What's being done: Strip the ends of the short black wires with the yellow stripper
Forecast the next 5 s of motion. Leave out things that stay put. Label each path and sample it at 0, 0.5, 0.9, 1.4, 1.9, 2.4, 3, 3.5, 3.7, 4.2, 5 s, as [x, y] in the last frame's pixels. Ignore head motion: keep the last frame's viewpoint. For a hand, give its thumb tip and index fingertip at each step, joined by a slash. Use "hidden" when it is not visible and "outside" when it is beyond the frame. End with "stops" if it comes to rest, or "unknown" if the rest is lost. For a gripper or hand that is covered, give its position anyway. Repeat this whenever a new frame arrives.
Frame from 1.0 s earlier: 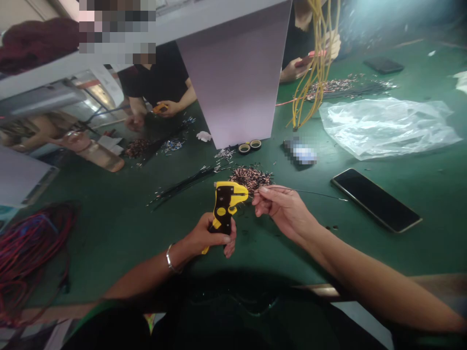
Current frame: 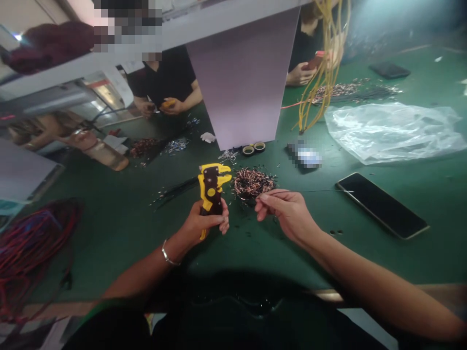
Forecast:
yellow and black wire stripper: [211, 193] [218, 196] [218, 195] [220, 196] [220, 202] [221, 207] [224, 210] [222, 209] [221, 208] [221, 212] [224, 214]
thin black wire: [303, 192] [294, 201] [330, 190] [349, 227] [343, 223] [349, 257] [342, 256] [347, 250] [348, 257] [342, 261] [341, 270]
left hand: [226, 219]/[225, 209] [233, 220]/[232, 212] [232, 217]/[229, 209] [225, 228]/[236, 207] [224, 237]/[239, 217] [226, 241]/[241, 221] [228, 245]/[242, 226] [226, 244]/[240, 223] [224, 243]/[239, 223] [224, 248]/[240, 228] [226, 249]/[242, 229]
right hand: [257, 195]/[259, 202] [242, 214]/[245, 223] [263, 193]/[264, 201] [269, 196]/[266, 202] [263, 203]/[260, 210] [262, 209]/[256, 217] [264, 210]/[255, 216] [266, 203]/[261, 210] [263, 206]/[260, 216] [261, 215]/[253, 223] [260, 216]/[253, 222]

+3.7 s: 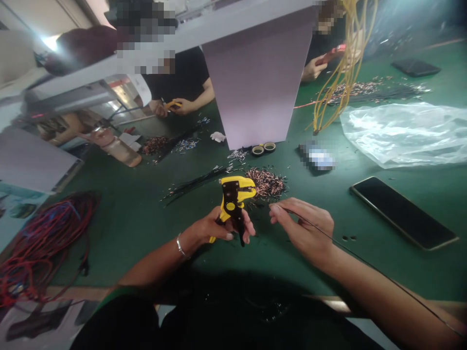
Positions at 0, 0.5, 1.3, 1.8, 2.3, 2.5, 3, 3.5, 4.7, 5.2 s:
yellow and black wire stripper: [231, 206] [231, 210] [233, 212] [234, 212] [233, 211] [233, 212] [233, 212] [234, 208] [243, 213] [243, 212]
thin black wire: [365, 263] [358, 267] [357, 276] [362, 274] [360, 274] [358, 276] [363, 268] [354, 275] [305, 278] [312, 287]
left hand: [233, 241]/[248, 222] [233, 245]/[249, 227] [234, 246]/[251, 228] [235, 245]/[251, 227] [234, 246]/[250, 227] [234, 246]/[251, 228] [234, 246]/[250, 228] [238, 243]/[251, 226] [251, 238]/[252, 234] [252, 234]/[244, 236]
right hand: [274, 207]/[270, 216] [272, 215]/[263, 222] [271, 216]/[263, 221] [274, 210]/[270, 217] [272, 213]/[269, 220] [270, 214]/[266, 220] [274, 209]/[269, 216] [271, 212]/[265, 218] [260, 227]/[258, 234] [260, 225]/[258, 234]

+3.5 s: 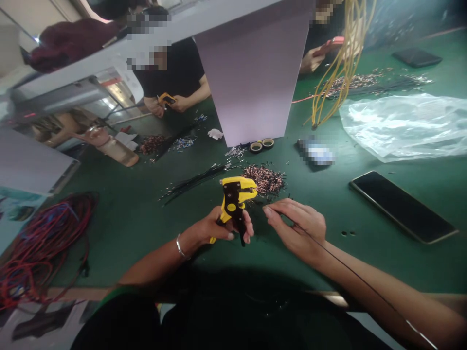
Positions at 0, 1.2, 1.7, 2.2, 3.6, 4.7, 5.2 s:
yellow and black wire stripper: [232, 206] [241, 211] [241, 210] [235, 199] [236, 211] [221, 190] [223, 191]
thin black wire: [354, 272] [304, 276] [312, 284] [342, 251] [329, 211] [327, 203] [307, 215]
left hand: [237, 241]/[249, 224] [250, 236]/[251, 231] [251, 231]/[243, 234] [240, 231]/[245, 219] [243, 242]/[246, 236] [235, 218]/[235, 208] [238, 216]/[237, 207]
right hand: [269, 209]/[263, 216] [259, 225]/[256, 232] [258, 223]/[257, 232] [263, 207]/[263, 218] [270, 195]/[272, 204] [270, 192]/[272, 201] [252, 212]/[259, 220]

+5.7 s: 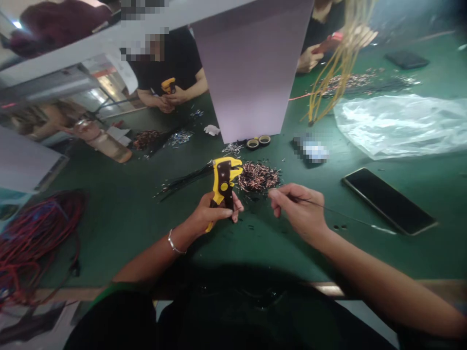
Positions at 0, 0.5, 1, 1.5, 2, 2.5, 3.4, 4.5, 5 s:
yellow and black wire stripper: [223, 187] [229, 196] [238, 203] [237, 203] [239, 204] [232, 198] [235, 207] [227, 194] [231, 203]
thin black wire: [332, 211] [328, 242] [317, 258] [318, 260] [317, 262] [310, 249] [320, 199] [316, 193] [313, 194]
left hand: [234, 213]/[238, 201] [235, 229]/[246, 208] [245, 235]/[253, 219] [247, 232]/[250, 222] [250, 232]/[245, 229] [246, 223]/[239, 220] [241, 241]/[248, 232] [235, 227]/[239, 218] [232, 239]/[245, 226]
right hand: [270, 191]/[274, 203] [270, 198]/[271, 209] [264, 210]/[263, 220] [260, 213]/[261, 224] [260, 213]/[261, 227] [260, 211]/[261, 225] [267, 191]/[270, 202] [273, 186]/[275, 194] [272, 188]/[274, 195]

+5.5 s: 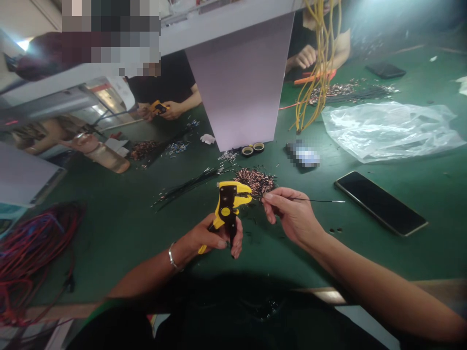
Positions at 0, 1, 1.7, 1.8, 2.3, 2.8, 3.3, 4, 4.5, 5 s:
yellow and black wire stripper: [226, 211] [222, 213] [223, 209] [224, 208] [213, 197] [215, 198] [213, 196] [223, 206] [230, 209] [232, 210]
thin black wire: [303, 200] [299, 199] [300, 198] [300, 202] [306, 205] [289, 227] [313, 203] [288, 254] [276, 255] [275, 259]
left hand: [225, 248]/[241, 232] [231, 246]/[237, 237] [234, 238]/[231, 234] [233, 237]/[231, 231] [226, 226]/[228, 213] [231, 220]/[230, 212] [229, 220]/[230, 210] [229, 241]/[242, 218] [239, 241]/[245, 230] [242, 241]/[245, 230]
right hand: [263, 195]/[266, 202] [262, 196]/[266, 203] [260, 196]/[264, 204] [260, 196]/[263, 204] [261, 200]/[264, 208] [246, 222]/[251, 233] [262, 201]/[269, 212] [255, 214]/[252, 219] [250, 223]/[247, 228] [251, 222]/[249, 230]

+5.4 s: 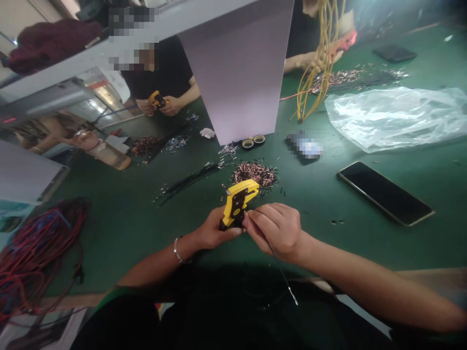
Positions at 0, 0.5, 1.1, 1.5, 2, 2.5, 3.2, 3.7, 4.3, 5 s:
yellow and black wire stripper: [236, 205] [236, 206] [232, 202] [229, 202] [221, 189] [204, 177] [203, 178] [202, 178] [176, 170] [138, 171]
thin black wire: [274, 254] [272, 249] [303, 200] [300, 193] [291, 188] [291, 186] [288, 182] [293, 175] [287, 184] [230, 207]
left hand: [244, 232]/[244, 226] [248, 231]/[236, 229] [231, 233]/[243, 220] [226, 236]/[241, 225] [232, 213]/[233, 199] [216, 200]/[218, 188] [216, 198]/[220, 188] [216, 198]/[219, 189] [194, 188]/[198, 177] [166, 192]/[170, 176]
right hand: [248, 218]/[249, 226] [248, 216]/[250, 226] [258, 190]/[262, 200] [261, 187]/[266, 197] [267, 189]/[266, 192] [263, 188]/[262, 188] [269, 184]/[266, 182] [271, 175]/[269, 177] [270, 183]/[265, 181] [219, 204]/[213, 200]

